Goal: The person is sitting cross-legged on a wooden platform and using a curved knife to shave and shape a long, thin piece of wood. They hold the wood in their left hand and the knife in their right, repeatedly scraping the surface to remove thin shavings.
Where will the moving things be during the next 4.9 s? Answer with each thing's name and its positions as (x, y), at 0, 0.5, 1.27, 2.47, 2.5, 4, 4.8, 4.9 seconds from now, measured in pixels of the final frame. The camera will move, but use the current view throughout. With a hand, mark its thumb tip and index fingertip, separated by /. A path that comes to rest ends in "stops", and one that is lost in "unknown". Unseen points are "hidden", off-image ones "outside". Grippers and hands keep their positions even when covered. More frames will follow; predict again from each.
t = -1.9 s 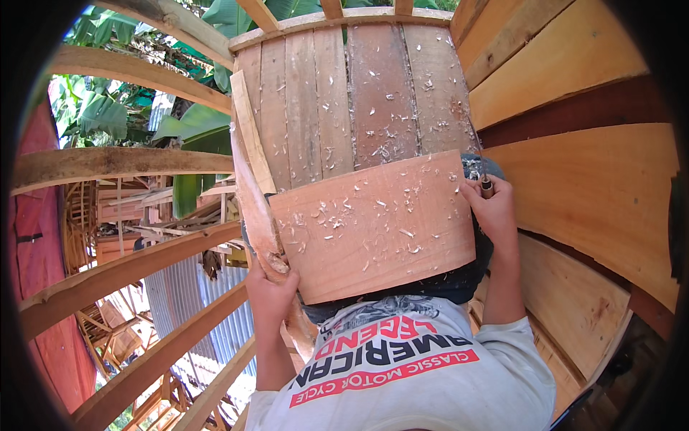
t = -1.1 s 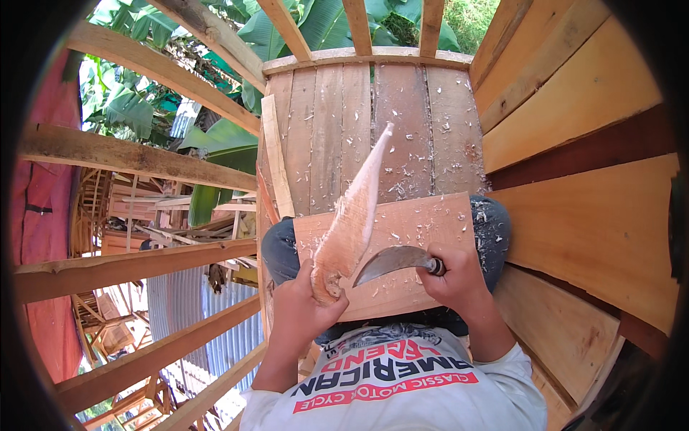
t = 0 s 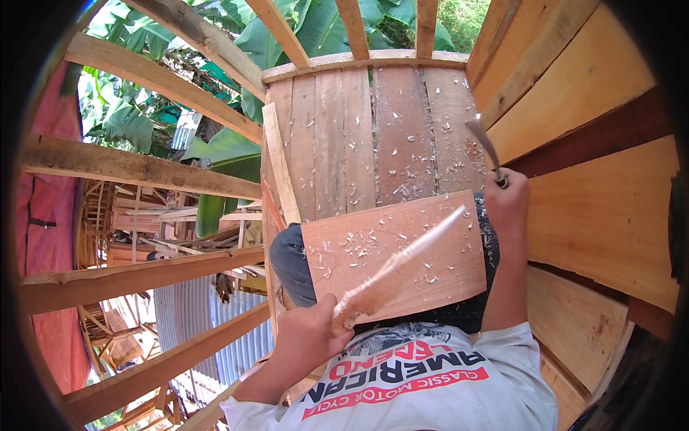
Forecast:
long tapered carved wood piece: (377, 286) (356, 253) (375, 260) (377, 270) (379, 272) (368, 270) (375, 274) (413, 303)
curved knife: (489, 149) (399, 245) (418, 241) (417, 240) (419, 242) (395, 239) (412, 237) (489, 148)
left hand: (348, 328)/(328, 302) (342, 314)/(331, 281) (361, 319)/(347, 288) (378, 332)/(375, 322) (382, 335)/(377, 323) (362, 334)/(365, 319) (370, 343)/(375, 329) (382, 358)/(388, 342)
right hand: (487, 178)/(493, 189) (422, 249)/(429, 246) (445, 237)/(453, 241) (439, 241)/(447, 240) (442, 239)/(449, 238) (422, 236)/(433, 235) (440, 232)/(449, 229) (489, 173)/(496, 183)

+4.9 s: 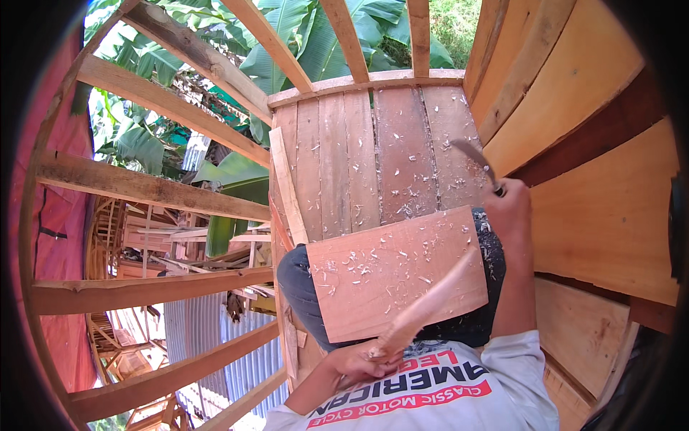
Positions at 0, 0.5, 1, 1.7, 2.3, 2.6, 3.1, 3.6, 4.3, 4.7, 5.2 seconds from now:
long tapered carved wood piece: (415, 318) (373, 294) (375, 292) (371, 287) (360, 278) (375, 286) (436, 320) (359, 266) (384, 268) (439, 311) (364, 257)
curved knife: (482, 163) (416, 261) (413, 275) (417, 232) (415, 260) (419, 255) (501, 161) (422, 254) (415, 271) (514, 166) (414, 263)
left hand: (384, 371)/(390, 357) (365, 323)/(382, 325) (381, 339)/(378, 333) (382, 336)/(379, 329) (368, 322)/(366, 312) (383, 328)/(374, 318) (410, 353)/(402, 338) (363, 309)/(365, 304) (399, 321)/(386, 297) (417, 352)/(414, 330) (380, 311)/(370, 289)
right hand: (484, 187)/(491, 197) (431, 268)/(440, 270) (439, 273)/(446, 269) (447, 219)/(458, 219) (427, 265)/(438, 270) (444, 256)/(451, 254) (504, 193)/(509, 205) (429, 266)/(438, 267) (440, 267)/(448, 265) (515, 193)/(519, 205) (404, 275)/(411, 283)

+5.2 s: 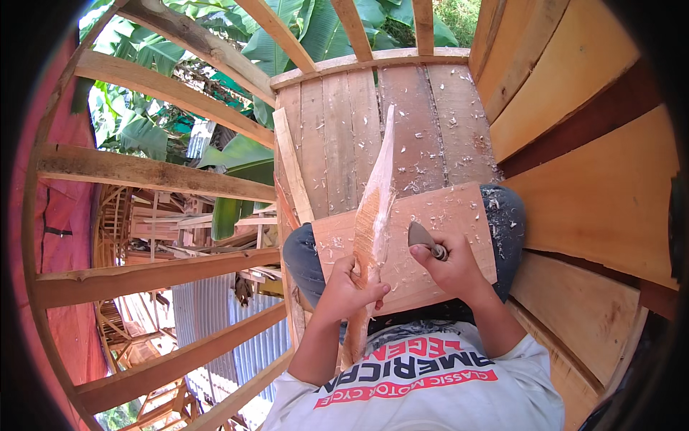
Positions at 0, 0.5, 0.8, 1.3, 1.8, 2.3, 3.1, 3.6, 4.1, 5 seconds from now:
long tapered carved wood piece: (371, 232) (411, 237) (385, 219) (396, 229) (410, 246) (380, 226) (389, 232) (402, 240) (385, 236) (375, 248)
curved knife: (423, 238) (443, 210) (415, 233) (428, 229) (480, 159) (409, 248) (420, 258) (437, 226) (413, 252) (515, 153)
left hand: (388, 288)/(378, 265) (416, 288)/(402, 261) (402, 269)/(380, 244) (406, 286)/(380, 264) (409, 293)/(391, 272) (383, 280)/(373, 264) (387, 286)/(384, 267) (396, 298)/(393, 274) (370, 282)/(378, 294) (385, 297)/(372, 280)
right hand: (413, 250)/(420, 258) (417, 235)/(411, 228) (418, 245)/(440, 250) (425, 243)/(472, 230) (472, 178)/(495, 201) (410, 262)/(447, 254) (421, 270)/(457, 262) (434, 240)/(480, 225) (418, 260)/(451, 256) (503, 160)/(518, 189)

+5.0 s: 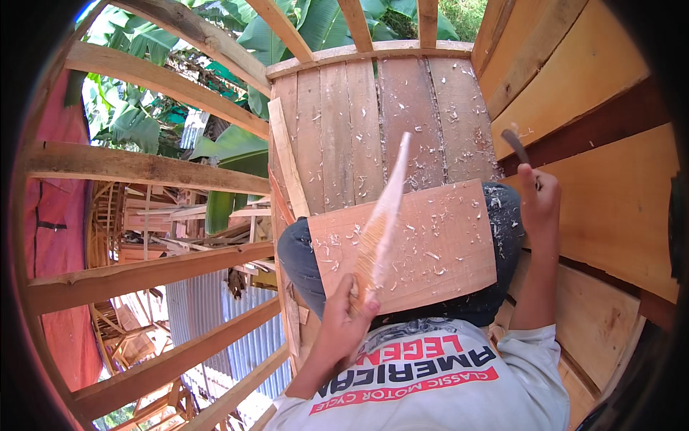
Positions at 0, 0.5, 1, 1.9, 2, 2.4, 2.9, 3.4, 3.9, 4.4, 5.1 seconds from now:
long tapered carved wood piece: (375, 248) (387, 237) (390, 234) (351, 222) (363, 218) (399, 224) (409, 231) (406, 241) (418, 250) (422, 270) (421, 267)
curved knife: (521, 153) (420, 251) (428, 235) (475, 186) (461, 201) (469, 223) (455, 244) (453, 244) (449, 250) (472, 235) (457, 238)
left hand: (384, 299)/(370, 281) (396, 299)/(371, 287) (399, 297)/(370, 284) (367, 271)/(343, 261) (377, 268)/(351, 256) (411, 273)/(384, 253) (416, 290)/(395, 265) (418, 298)/(395, 271) (428, 312)/(399, 290) (426, 323)/(394, 311) (426, 324)/(394, 311)
right hand: (510, 160)/(522, 189) (420, 265)/(466, 245) (427, 247)/(480, 231) (468, 202)/(486, 218) (459, 214)/(477, 229) (459, 235)/(480, 255) (445, 262)/(459, 271) (444, 267)/(456, 275) (454, 267)/(473, 258) (476, 252)/(502, 243) (461, 263)/(481, 251)

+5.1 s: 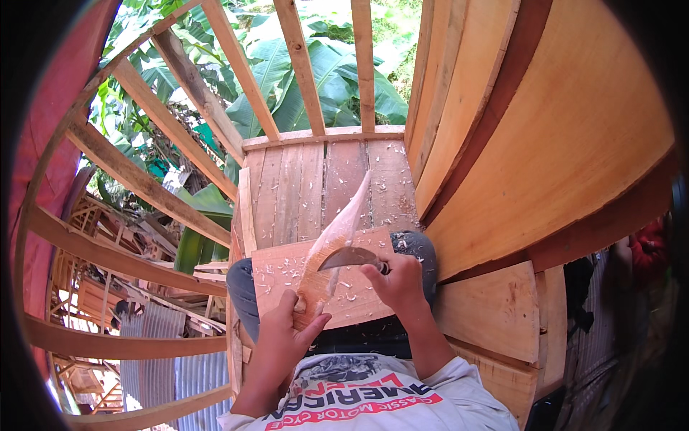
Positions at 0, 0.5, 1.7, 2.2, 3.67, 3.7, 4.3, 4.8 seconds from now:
long tapered carved wood piece: (321, 269) (305, 272) (331, 264) (323, 288) (313, 251) (313, 251) (333, 284) (320, 263)
curved knife: (354, 256) (416, 214) (365, 262) (399, 223) (357, 257) (357, 257) (370, 251) (346, 266)
left hand: (328, 316)/(303, 305) (315, 319)/(290, 309) (337, 314)/(311, 301) (329, 329)/(305, 316) (327, 292)/(312, 271) (327, 292)/(312, 271) (343, 321)/(333, 300) (331, 307)/(319, 283)
right hand: (355, 271)/(381, 271) (412, 228)/(420, 249) (365, 270)/(400, 265) (392, 236)/(407, 250) (347, 268)/(360, 291) (347, 268)/(360, 291) (371, 258)/(394, 261) (351, 275)/(372, 274)

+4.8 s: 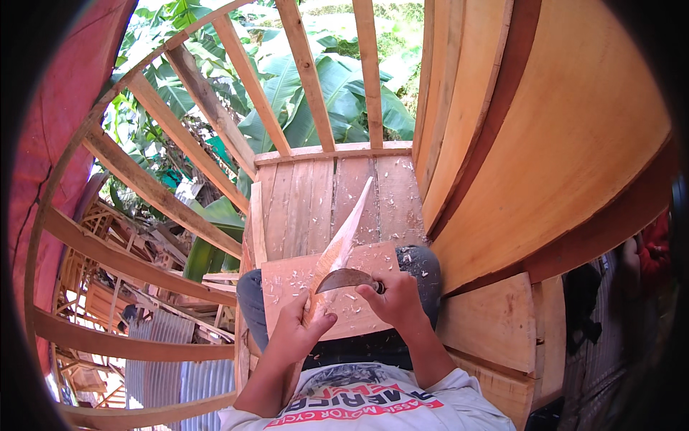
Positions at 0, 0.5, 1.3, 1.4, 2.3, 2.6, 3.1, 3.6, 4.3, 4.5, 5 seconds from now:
long tapered carved wood piece: (325, 275) (336, 293) (321, 288) (321, 287) (336, 292) (347, 309) (319, 295) (327, 292) (333, 295) (333, 299) (304, 289)
curved knife: (351, 278) (370, 274) (343, 282) (342, 287) (359, 282) (403, 234) (343, 282) (352, 276) (359, 276) (369, 264) (357, 279)
left hand: (335, 316)/(324, 294) (343, 330)/(338, 310) (322, 320)/(324, 318) (322, 318)/(325, 318) (326, 323)/(330, 330) (333, 336)/(337, 342) (303, 313)/(317, 332) (314, 305)/(324, 326) (312, 315)/(329, 333) (316, 326)/(331, 340) (305, 316)/(310, 294)
right hand: (355, 287)/(376, 286) (366, 285)/(399, 278) (343, 290)/(355, 296) (338, 297)/(351, 302) (355, 294)/(393, 283) (391, 250)/(410, 264) (347, 286)/(351, 313) (355, 285)/(374, 288) (358, 287)/(399, 281) (367, 274)/(401, 278) (350, 291)/(367, 305)

